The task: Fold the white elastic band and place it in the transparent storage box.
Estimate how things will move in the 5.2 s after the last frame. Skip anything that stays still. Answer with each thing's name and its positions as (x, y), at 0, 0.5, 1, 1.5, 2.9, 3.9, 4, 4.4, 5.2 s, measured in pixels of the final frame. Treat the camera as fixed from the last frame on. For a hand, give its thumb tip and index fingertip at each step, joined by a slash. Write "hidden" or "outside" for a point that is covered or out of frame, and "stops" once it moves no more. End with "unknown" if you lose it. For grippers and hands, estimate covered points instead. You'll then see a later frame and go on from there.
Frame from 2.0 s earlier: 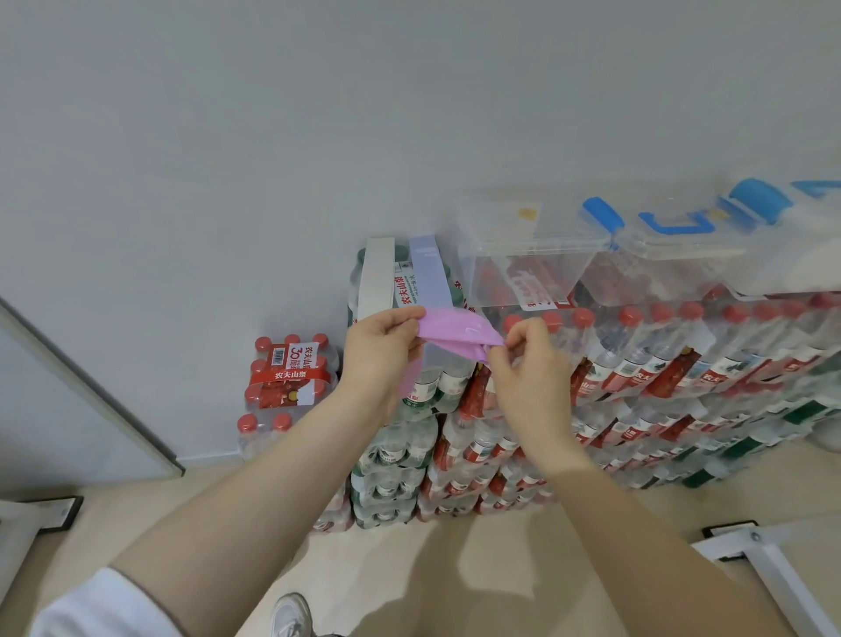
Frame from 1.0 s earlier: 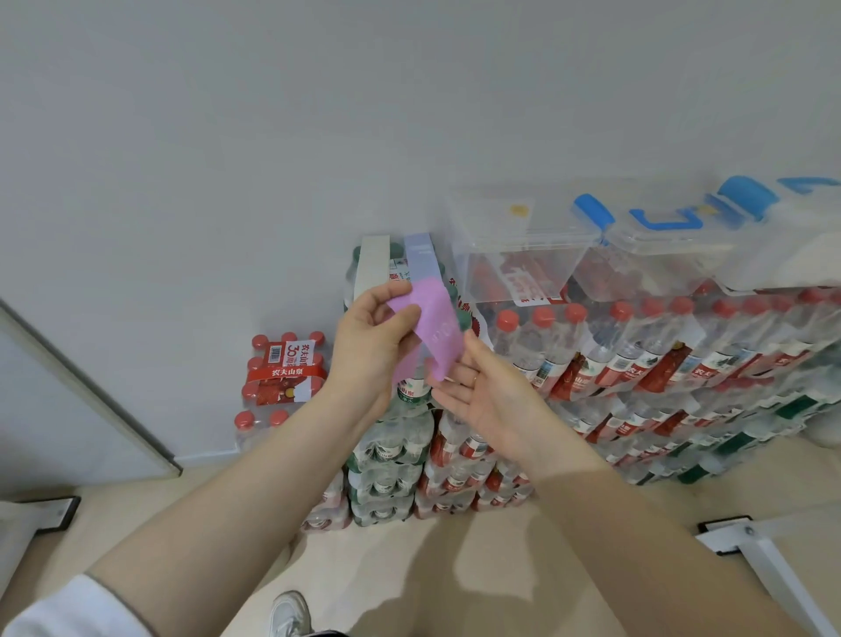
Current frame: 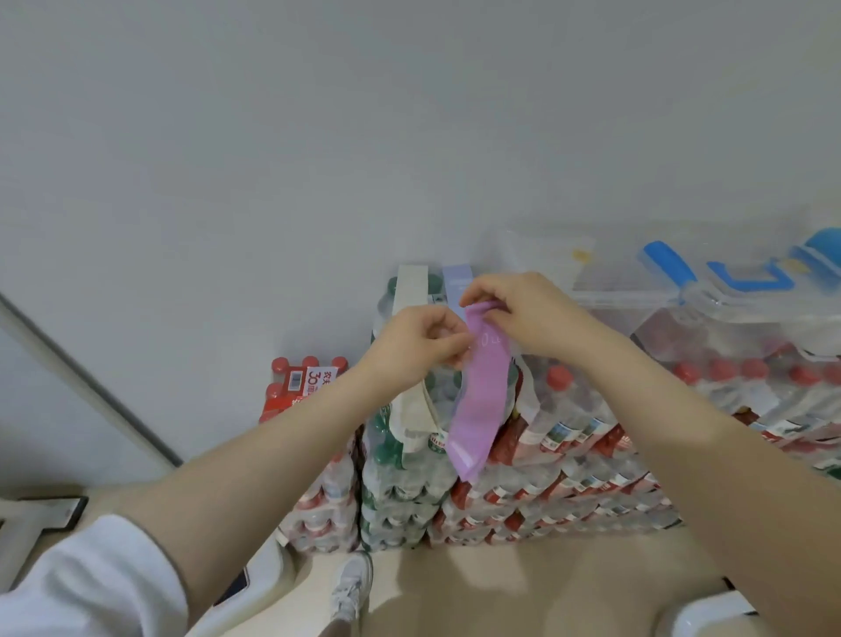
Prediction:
pink elastic band: (482, 391) (446, 340) (454, 347) (449, 363) (450, 333) stops
white elastic band: (410, 391) (410, 391) (382, 279) (373, 289) (405, 321) (414, 367) stops
left hand: (472, 338)/(469, 342) (406, 276)/(417, 268) (408, 274)/(395, 274) (389, 276)/(382, 275) (396, 283)/(399, 261) (466, 248)/(468, 228) (496, 231)/(501, 203) (513, 271)/(509, 258) (566, 292)/(523, 246)
right hand: (496, 303)/(461, 299) (438, 262)/(427, 267) (456, 276)/(457, 260) (421, 295)/(438, 281) (421, 338)/(427, 319) (463, 290)/(459, 280) (488, 287)/(477, 282) (576, 315)/(564, 311) (616, 299)/(594, 289)

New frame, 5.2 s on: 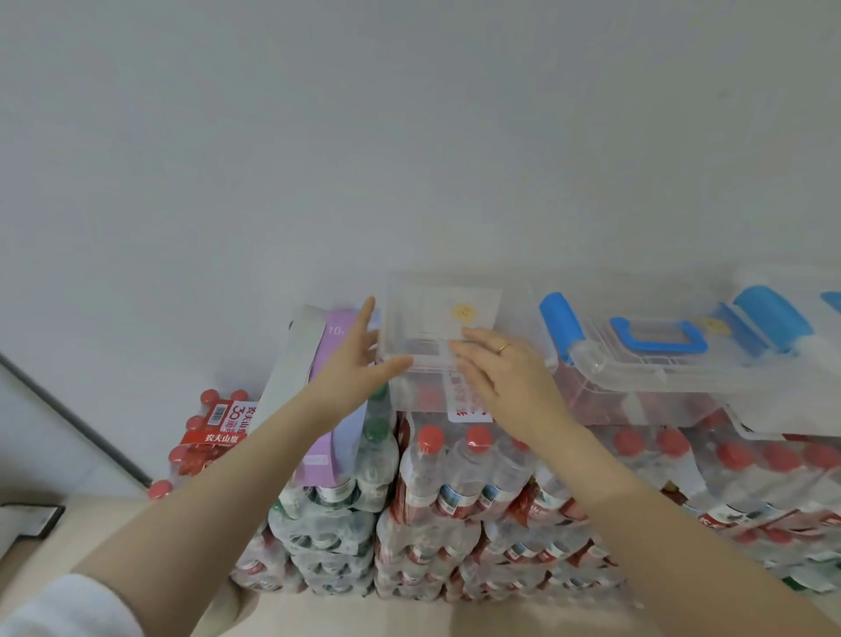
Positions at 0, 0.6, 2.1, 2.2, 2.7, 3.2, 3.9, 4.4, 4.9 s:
white elastic band: (285, 378) (285, 378) (285, 378) (285, 378) (285, 378) (285, 378) (285, 378) (276, 381) (230, 367)
transparent box lid with yellow sticker: (464, 318) (467, 318) (465, 302) (462, 289) (471, 261) (462, 282) stops
left hand: (408, 350)/(378, 298) (385, 363)/(393, 358) (396, 363)/(391, 337) (408, 337)/(389, 327) (406, 287)/(401, 282) (401, 296)/(398, 288) (268, 329)/(280, 322) (299, 348)/(279, 352) (271, 331)/(264, 322)
right hand: (461, 361)/(454, 346) (433, 389)/(419, 375) (542, 283)/(532, 275) (543, 266)/(525, 253) (547, 235)/(524, 214) (527, 246)/(504, 244) (323, 243)/(306, 248) (328, 327)/(325, 323) (303, 295)/(276, 312)

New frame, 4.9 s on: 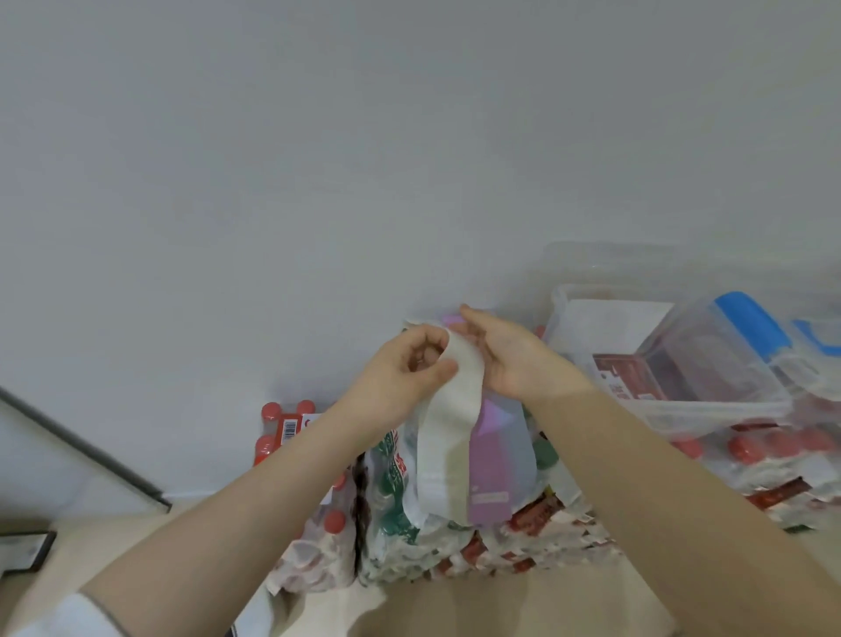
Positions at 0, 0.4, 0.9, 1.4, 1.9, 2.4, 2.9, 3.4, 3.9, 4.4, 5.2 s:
white elastic band: (447, 420) (577, 522) outside outside outside outside outside outside outside outside outside
left hand: (454, 362)/(453, 353) (532, 377)/(526, 373) (773, 503)/(788, 546) outside outside (840, 550)/outside (829, 551)/outside (836, 560)/(837, 563) (834, 540)/(799, 483) outside/(823, 535) outside
right hand: (456, 309)/(432, 333) (540, 347)/(520, 328) (830, 501)/outside outside outside outside (838, 545)/(820, 529) outside outside/(829, 490) outside outside

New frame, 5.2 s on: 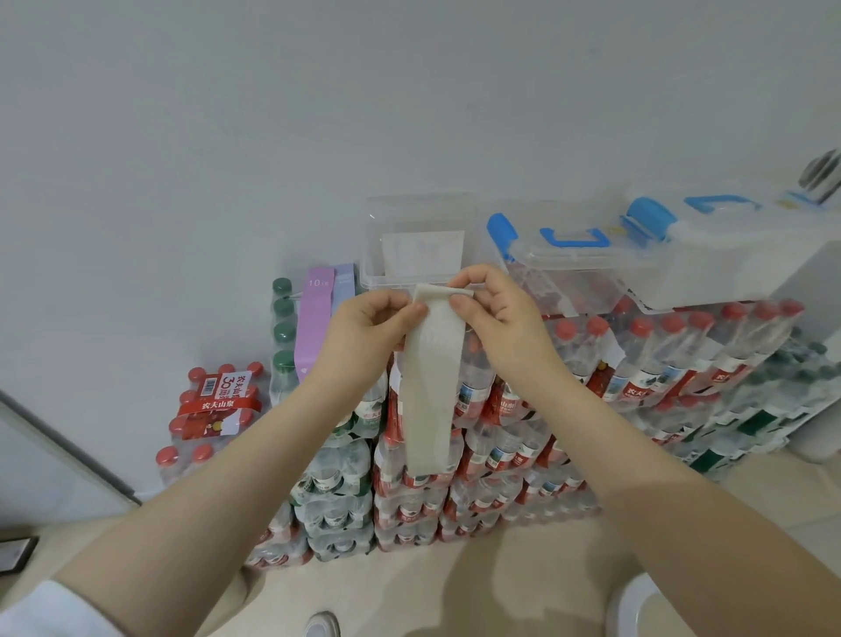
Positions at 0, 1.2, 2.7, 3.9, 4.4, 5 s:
white elastic band: (430, 374) (448, 366) (437, 264) (458, 264) (448, 259) (420, 257)
left hand: (424, 304)/(428, 315) (438, 313)/(430, 310) (423, 221)/(431, 212) (448, 216)/(443, 191) (433, 223)/(440, 215) (417, 227)/(417, 220)
right hand: (452, 296)/(449, 292) (457, 296)/(452, 285) (444, 218)/(444, 208) (464, 215)/(465, 210) (450, 221)/(452, 206) (428, 228)/(426, 207)

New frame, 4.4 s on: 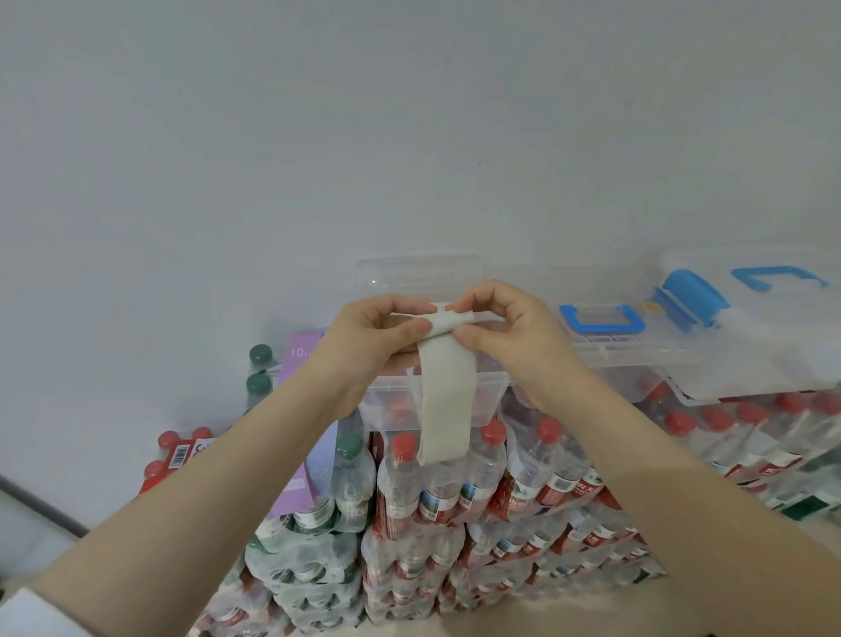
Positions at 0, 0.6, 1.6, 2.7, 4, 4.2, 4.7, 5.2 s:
white elastic band: (447, 374) (409, 367) (400, 356) (402, 396) (392, 350) (395, 344) (392, 334) (379, 355)
left hand: (429, 324)/(437, 316) (409, 327)/(409, 319) (390, 356)/(382, 325) (385, 414)/(415, 355) (396, 365)/(402, 342) (380, 346)/(403, 345) (395, 346)/(389, 325) (352, 327)/(340, 311)
right hand: (450, 324)/(452, 308) (422, 330)/(419, 307) (399, 332)/(393, 323) (407, 387)/(410, 389) (402, 336)/(398, 327) (403, 343)/(405, 319) (394, 343)/(385, 323) (388, 358)/(383, 345)

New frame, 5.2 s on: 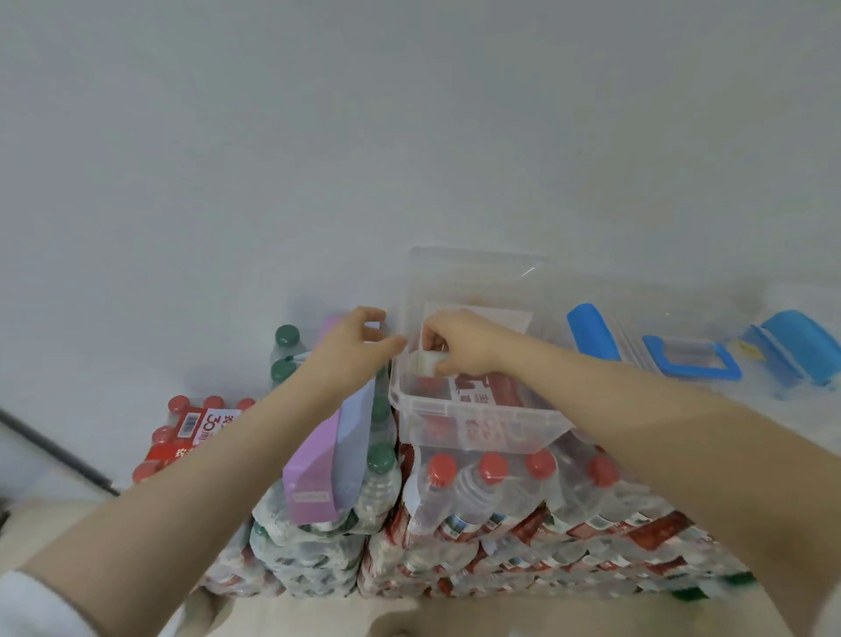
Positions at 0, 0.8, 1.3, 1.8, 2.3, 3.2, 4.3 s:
transparent box lid with yellow sticker: (476, 292) (474, 287) (470, 287) (477, 277) (486, 344) (474, 338) (477, 347)
left hand: (405, 334)/(390, 309) (411, 338)/(408, 319) (411, 337)/(408, 320) (407, 340)/(405, 321) (410, 343)/(395, 310) (407, 341)/(385, 297) (419, 266)/(376, 271)
right hand: (435, 368)/(429, 350) (489, 270)/(485, 248) (487, 270)/(481, 245) (504, 251)/(490, 241) (467, 411)/(474, 386) (514, 401)/(517, 378) (512, 282)/(525, 314)

